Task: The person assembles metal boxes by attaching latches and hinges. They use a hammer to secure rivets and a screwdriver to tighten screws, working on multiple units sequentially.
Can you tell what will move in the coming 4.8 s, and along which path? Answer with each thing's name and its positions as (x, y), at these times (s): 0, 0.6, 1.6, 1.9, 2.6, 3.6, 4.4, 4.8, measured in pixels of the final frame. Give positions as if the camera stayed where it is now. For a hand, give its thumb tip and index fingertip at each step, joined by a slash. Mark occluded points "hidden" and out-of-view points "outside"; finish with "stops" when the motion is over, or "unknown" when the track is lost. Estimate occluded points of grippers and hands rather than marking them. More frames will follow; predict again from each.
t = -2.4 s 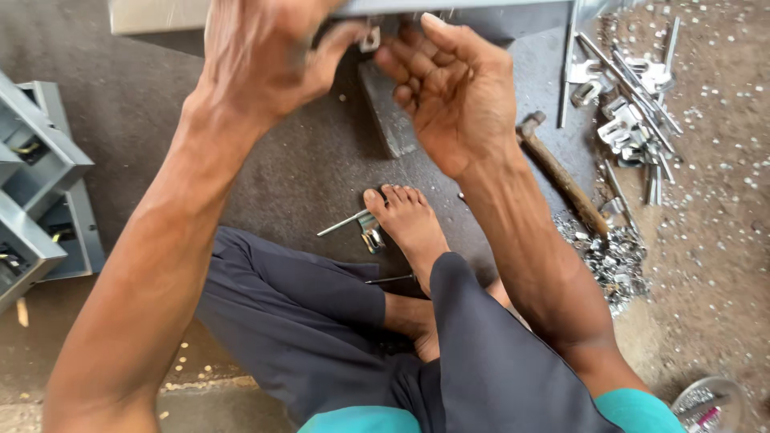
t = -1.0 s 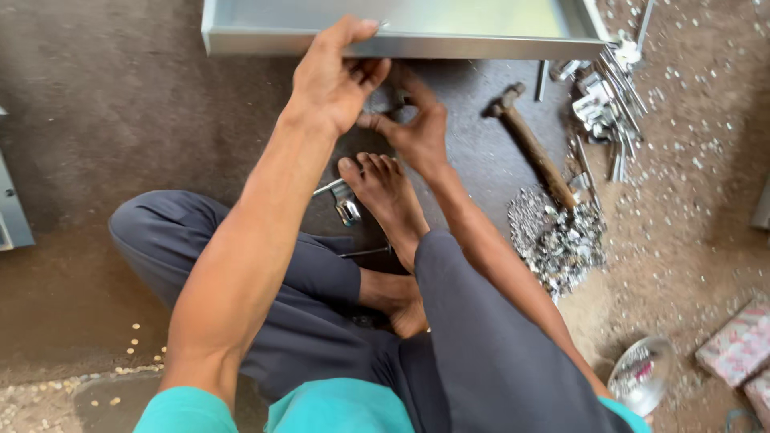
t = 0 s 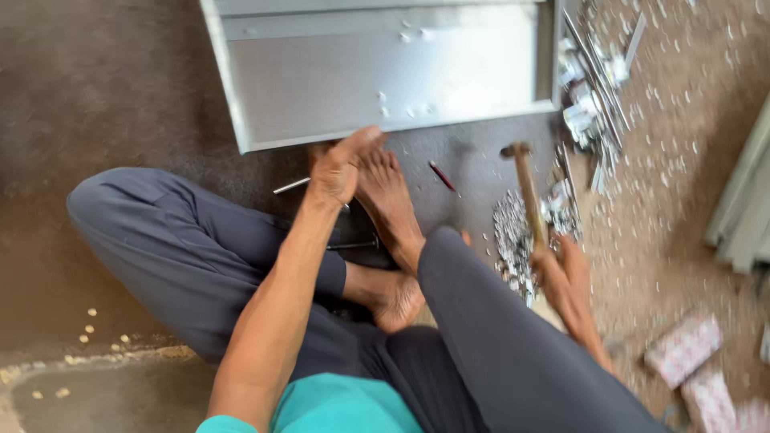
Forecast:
shiny steel door panel: (391, 60) (407, 83) (452, 60) (395, 17) (429, 59) (423, 68) (430, 66) (416, 28)
wooden-handled hammer: (529, 198) (456, 127) (509, 176) (515, 181) hidden (512, 195) (449, 153) (450, 141)
dark metal anvil block: hidden hidden hidden (393, 105) (392, 139) stops
left hand: (372, 135)/(369, 115) (380, 137)/(368, 113) (411, 76)/(413, 73) outside/(390, 5) (334, 103)/(326, 104) (332, 80)/(295, 57) (326, 74)/(295, 44) (320, 78)/(287, 55)
right hand: (538, 237)/(541, 229) (455, 197)/(462, 212) (490, 193)/(506, 178) (366, 75)/(379, 59) (423, 126)/(424, 98) (519, 222)/(516, 222) (437, 187)/(439, 192) (462, 194)/(465, 197)

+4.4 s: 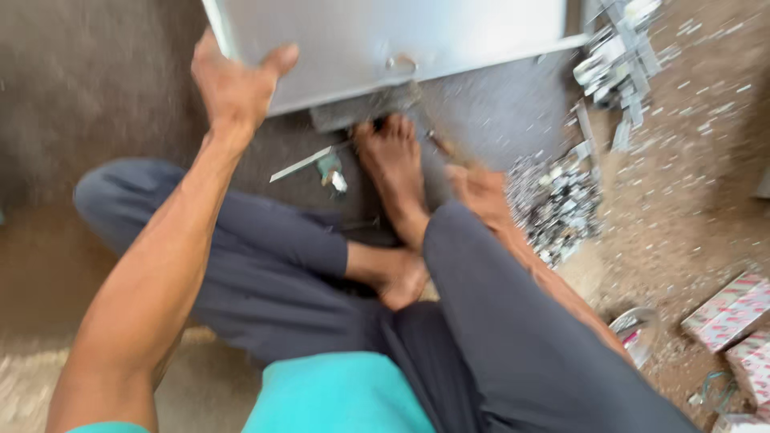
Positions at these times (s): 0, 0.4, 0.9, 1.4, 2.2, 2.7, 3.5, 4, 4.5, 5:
shiny steel door panel: (397, 34) outside outside (460, 42) (417, 101) stops
wooden-handled hammer: (436, 125) (439, 113) (481, 123) (529, 158) stops
steel sliding latch bolt with hasp: (325, 162) (325, 162) (325, 162) (325, 162) (301, 124) (379, 203) (415, 62) (384, 41) (399, 45) (396, 44)
small steel bolt guide bracket: hidden hidden hidden hidden (283, 113) (376, 181) (477, 74) (391, 45) (401, 56) (402, 55)
left hand: (291, 56)/(257, 30) (286, 61)/(252, 42) (356, 83)/(348, 37) (249, 53)/(299, 84) (285, 127)/(278, 118) (371, 183)/(373, 176) (472, 69)/(472, 60) (394, 50)/(393, 43) (397, 57)/(391, 48) (396, 55)/(399, 41)
right hand: (424, 160)/(428, 165) (452, 165)/(456, 168) (485, 164)/(501, 151) (476, 240)/(487, 149) (529, 196)/(547, 190) (521, 214)/(521, 207) (531, 142)/(533, 143) (492, 73)/(492, 69) (405, 32)/(407, 37) (433, 28)/(429, 29)

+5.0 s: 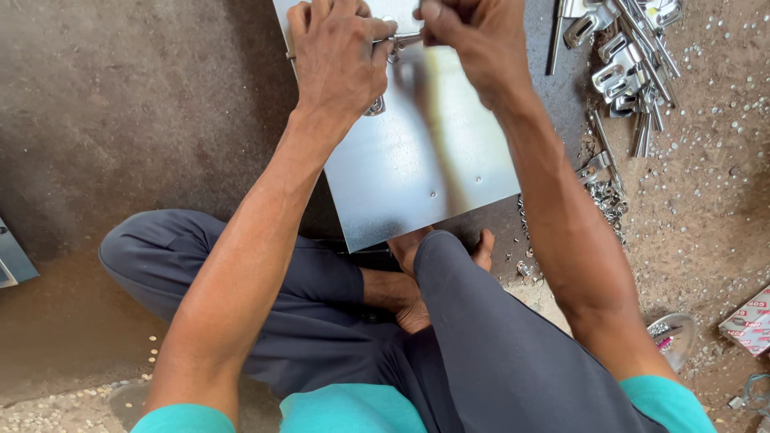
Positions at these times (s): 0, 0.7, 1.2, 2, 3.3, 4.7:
shiny steel door panel: (407, 106) (407, 106) (412, 106) (423, 47) (258, 28) (315, 60)
wooden-handled hammer: (546, 152) (546, 152) (546, 152) (546, 152) (546, 152) (445, 71)
steel sliding latch bolt with hasp: (379, 43) (378, 44) (370, 59) (479, 165) (333, 96) (373, 138)
left hand: (389, 44)/(390, 28) (386, 37)/(390, 28) (354, 115)/(331, 62) (377, 184)/(437, 127) (231, 46)/(256, 15) (291, 79)/(315, 60)
right hand: (428, 10)/(424, 11) (397, 45)/(427, 18) (415, 47)/(405, 19) (493, 101)/(455, 89) (359, 169)/(389, 100) (462, 174)/(462, 174)

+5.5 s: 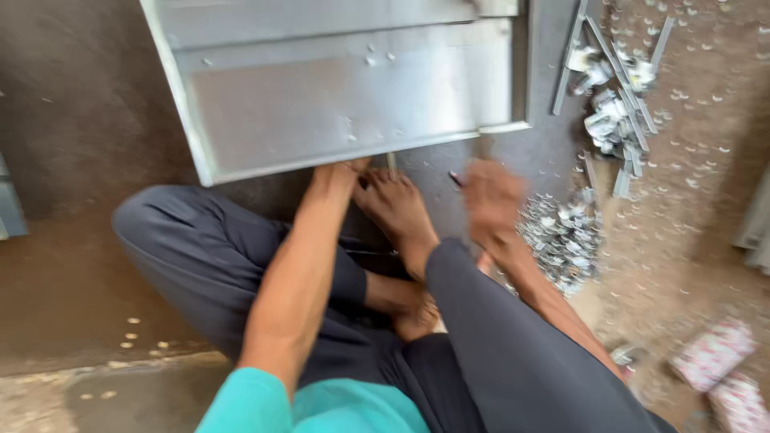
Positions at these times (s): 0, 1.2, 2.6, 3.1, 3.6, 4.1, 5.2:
shiny steel door panel: (349, 66) (410, 68) (424, 32) outside hidden hidden hidden
wooden-handled hammer: (485, 90) (544, 79) (459, 115) (480, 116) stops
steel sliding latch bolt with hasp: (391, 162) (446, 160) (446, 160) hidden hidden hidden hidden
left hand: (325, 87)/(344, 76) (427, 169)/(418, 99) (375, 147)/(433, 80) (433, 47)/(455, 24) unknown
right hand: (495, 164)/(484, 174) (503, 139)/(532, 124) (385, 182)/(395, 175) (572, 147)/(633, 129) (391, 143)/(387, 124) (388, 122)/(385, 107) (733, 121)/outside

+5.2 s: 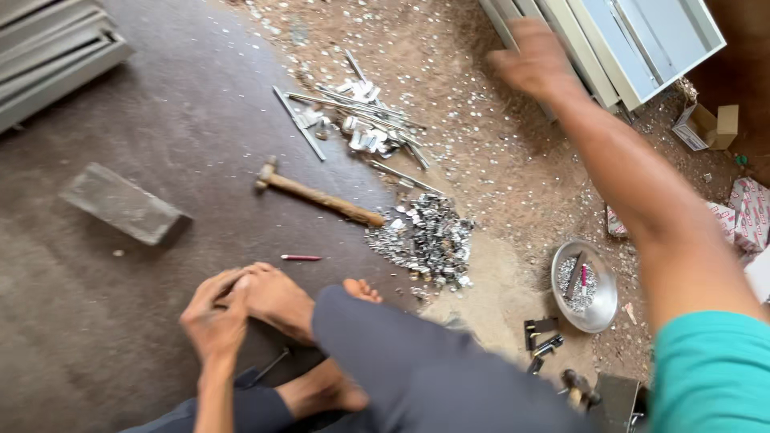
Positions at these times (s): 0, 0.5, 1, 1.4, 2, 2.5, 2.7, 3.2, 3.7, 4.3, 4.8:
dark metal anvil block: (124, 204) (124, 204) (124, 204) (124, 204) (124, 204) (124, 204) (124, 204) (158, 241) (186, 270) hidden hidden
grey ribbed door panel: (638, 36) (624, 94) (611, 145) (602, 183) (528, 163) (453, 145) stops
off-white painted door panel: hidden hidden hidden hidden hidden (525, 143) (363, 114) (16, 206) (12, 227) (136, 244) (170, 253)
left hand: (239, 278)/(232, 270) (332, 255)/(334, 240) (429, 220)/(425, 214) (458, 247)/(454, 245) (436, 217)/(433, 178) (330, 274)/(326, 258) (353, 282)/(358, 278) (67, 258)/(86, 243) outside (126, 334)/(136, 328) (274, 295)/(269, 290)

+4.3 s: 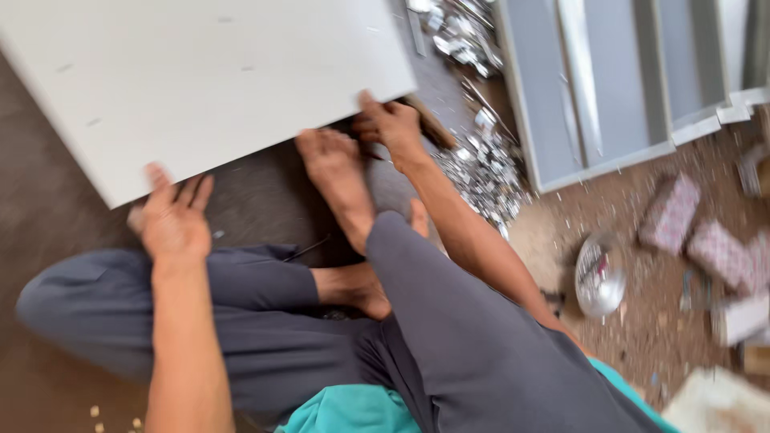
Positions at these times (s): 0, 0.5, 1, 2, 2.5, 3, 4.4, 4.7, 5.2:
wooden-handled hammer: (427, 123) (427, 123) (409, 110) (428, 196) (448, 212) stops
off-white painted door panel: (205, 66) (237, 94) (237, 94) (237, 94) (237, 94) (237, 94) (237, 94) (237, 94) (253, 80)
steel sliding latch bolt with hasp: (492, 132) (492, 132) (492, 132) (492, 132) (492, 132) (480, 116) (371, 73) (409, 149) (408, 153)
bunch of small steel brackets: hidden hidden hidden (390, 129) (463, 201) (432, 164) (255, 110) (270, 164) (255, 124)
left hand: (151, 169)/(155, 166) (322, 181)/(316, 174) (381, 146)/(386, 137) (409, 135)/(411, 124) (464, 221)/(476, 198) (450, 167)/(441, 166) (246, 110)/(225, 78) (267, 188)/(266, 167) (198, 174)/(214, 170)
right hand: (369, 100)/(374, 109) (469, 162)/(475, 158) (409, 126)/(421, 111) (448, 224)/(453, 217) (480, 216)/(481, 211) (466, 136)/(481, 151) (391, 96)/(386, 107) (435, 143)/(433, 155) (307, 140)/(273, 90)

